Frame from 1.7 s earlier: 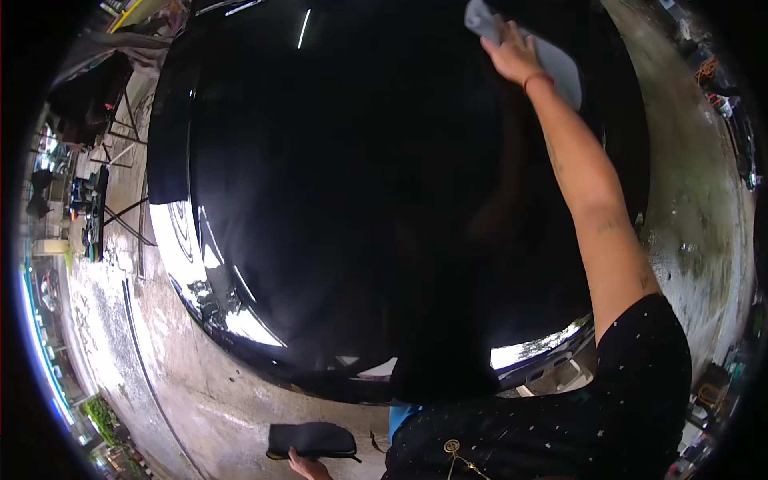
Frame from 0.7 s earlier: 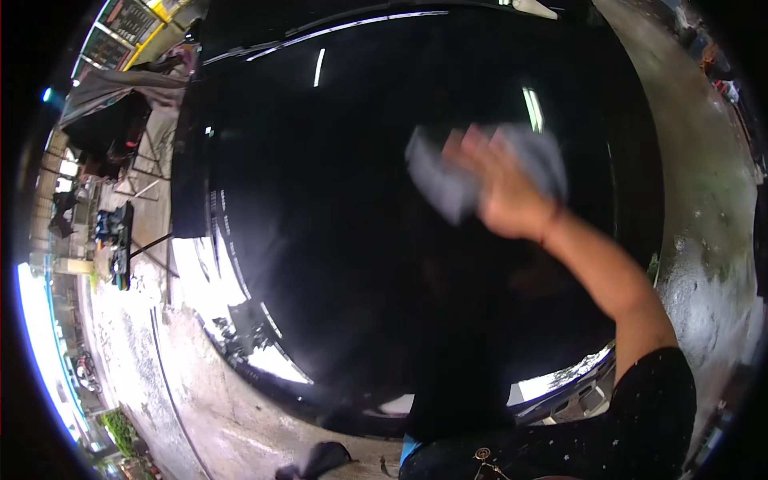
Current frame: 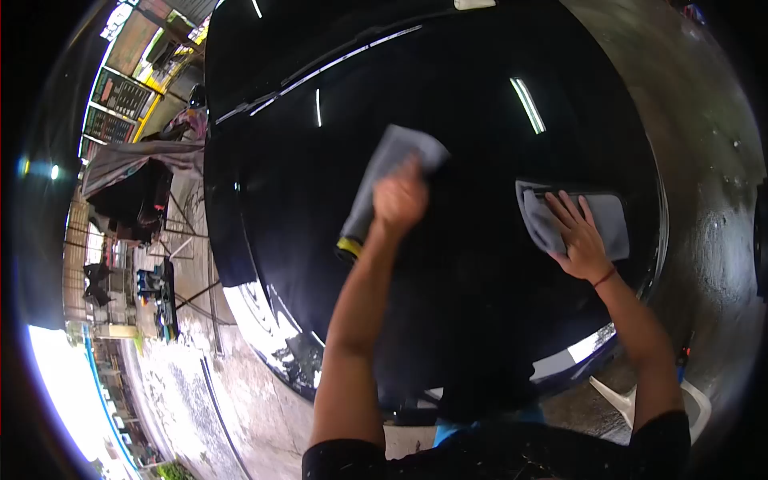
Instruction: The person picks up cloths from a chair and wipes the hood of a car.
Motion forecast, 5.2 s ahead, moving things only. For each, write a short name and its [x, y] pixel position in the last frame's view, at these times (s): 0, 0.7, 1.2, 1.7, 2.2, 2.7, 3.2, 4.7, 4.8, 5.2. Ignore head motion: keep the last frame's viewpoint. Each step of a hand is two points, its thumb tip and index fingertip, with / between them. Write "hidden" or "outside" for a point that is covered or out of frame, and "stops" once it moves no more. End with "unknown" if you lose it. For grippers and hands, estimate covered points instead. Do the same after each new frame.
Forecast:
grey microfiber cloth with yellow trim: [574, 222] [552, 202] [526, 172] [377, 73] [371, 70] [390, 51] [418, 70] [321, 81] [292, 131] [369, 68]
grey microfiber cloth with yellow trim: [386, 182] [396, 80] [346, 90] [256, 298] hidden hidden hidden [216, 305] [221, 301] [222, 372]
left hand: [417, 175]/[411, 153] [423, 68]/[421, 76] [370, 79]/[370, 83] [251, 301]/[240, 296] unknown
right hand: [550, 246]/[544, 203] [538, 219]/[534, 187] [519, 187]/[512, 155] [356, 88]/[361, 71] [351, 83]/[353, 64] [367, 69]/[370, 52] [414, 87]/[406, 65] [309, 103]/[312, 94] [289, 163]/[278, 146] [346, 95]/[351, 76]

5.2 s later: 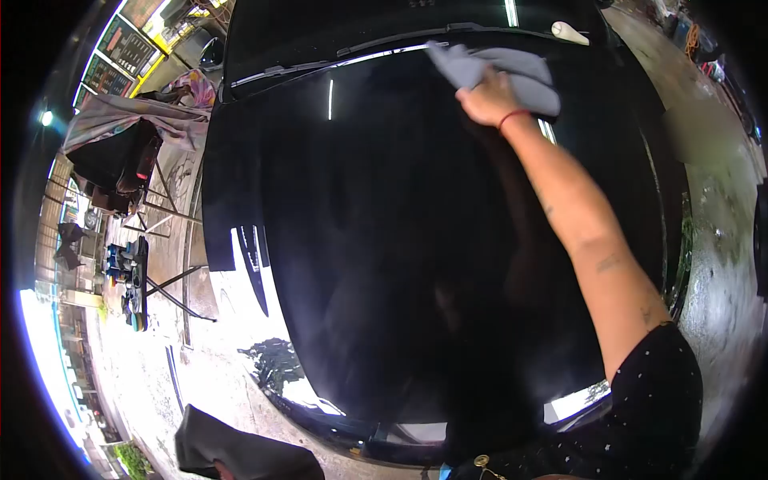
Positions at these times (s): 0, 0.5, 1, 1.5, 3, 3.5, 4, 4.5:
grey microfiber cloth with yellow trim: [498, 76] [628, 352] [650, 394] [570, 368] [529, 312] [593, 262] [567, 356] [504, 466]
grey microfiber cloth with yellow trim: [244, 449] [453, 310] [507, 296] [413, 478] outside outside outside outside
left hand: [219, 457]/[203, 439] [476, 301]/[482, 267] [535, 302]/[541, 285] outside/[384, 473] outside outside outside outside
right hand: [459, 98]/[465, 74] [652, 387]/[650, 360] [681, 405]/[675, 386] [544, 381]/[552, 353] [503, 323]/[516, 288] [560, 263]/[575, 229] [547, 364]/[559, 340] [499, 470]/[499, 456]

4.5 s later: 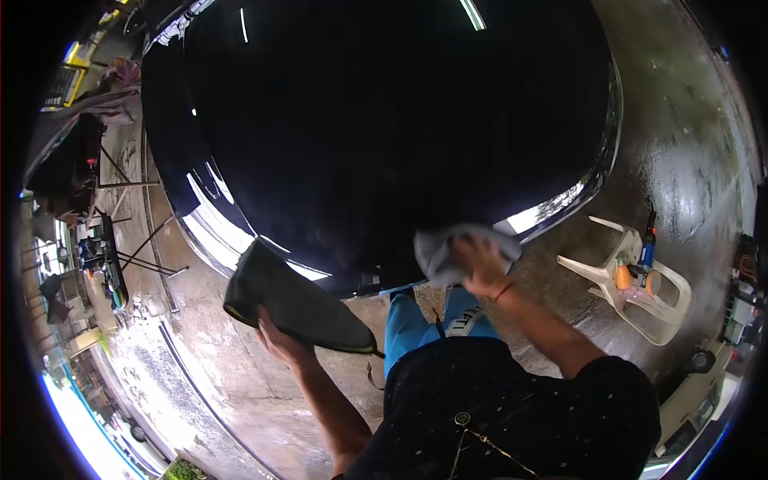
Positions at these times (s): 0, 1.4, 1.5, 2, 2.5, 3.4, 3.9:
grey microfiber cloth with yellow trim: [466, 253] [373, 268] [416, 232] [297, 266] [294, 242] [381, 79] [298, 286]
grey microfiber cloth with yellow trim: [292, 305] [252, 209] [219, 227] [140, 230] [160, 210] [164, 200] [204, 146]
left hand: [260, 305]/[259, 296] [258, 213]/[256, 196] [196, 225]/[197, 214] [122, 217]/[130, 210] [148, 179]/[158, 175] [146, 176]/[154, 172] [209, 157]/[210, 138]
right hand: [463, 264]/[452, 235] [359, 281]/[385, 258] [405, 247]/[435, 225] [291, 278]/[294, 243] [295, 250]/[304, 216] [355, 79]/[378, 54] [317, 302]/[315, 287]

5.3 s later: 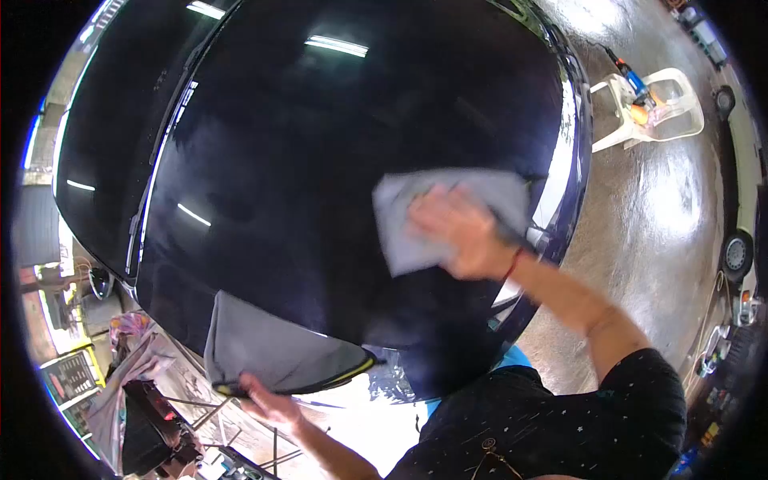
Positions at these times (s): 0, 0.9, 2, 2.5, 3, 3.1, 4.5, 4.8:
grey microfiber cloth with yellow trim: [450, 218] [459, 314] [480, 452] outside hidden hidden [251, 384] [253, 365]
grey microfiber cloth with yellow trim: [278, 352] [242, 360] [300, 441] [300, 441] [300, 441] [300, 441] [542, 180] [504, 280]
left hand: [247, 384]/[239, 369] [236, 387]/[219, 384] outside/[401, 475] outside unknown
right hand: [445, 235]/[416, 204] [456, 337]/[437, 304] [545, 408]/[496, 380] [574, 455]/[571, 447] unknown

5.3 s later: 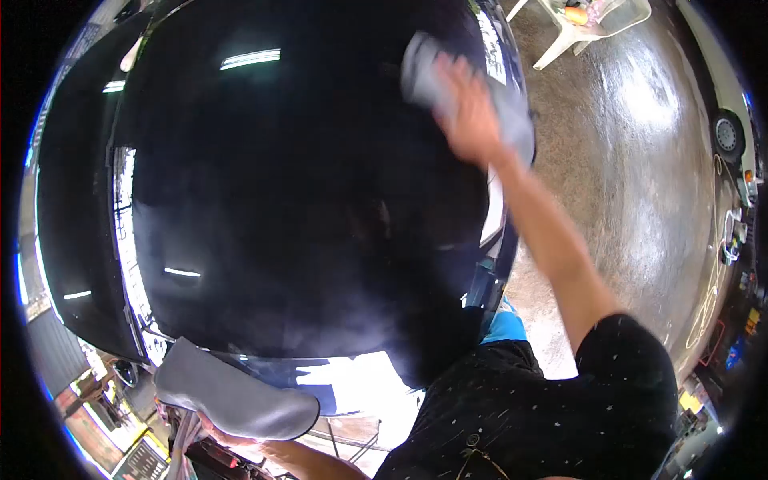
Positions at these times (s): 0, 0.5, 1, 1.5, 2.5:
grey microfiber cloth with yellow trim: [230, 394] [219, 398] [189, 360] [148, 183] [220, 412]
grey microfiber cloth with yellow trim: [466, 98] [473, 34] [443, 31] [341, 58] [219, 167]
left hand: [233, 416]/[195, 399] [189, 413]/[187, 393] [173, 365]/[171, 357] [159, 145]/[160, 150] [218, 438]/[211, 432]
right hand: [446, 109]/[444, 71] [430, 33]/[439, 8] [412, 28]/[423, 4] [335, 61]/[326, 34] [202, 199]/[166, 196]

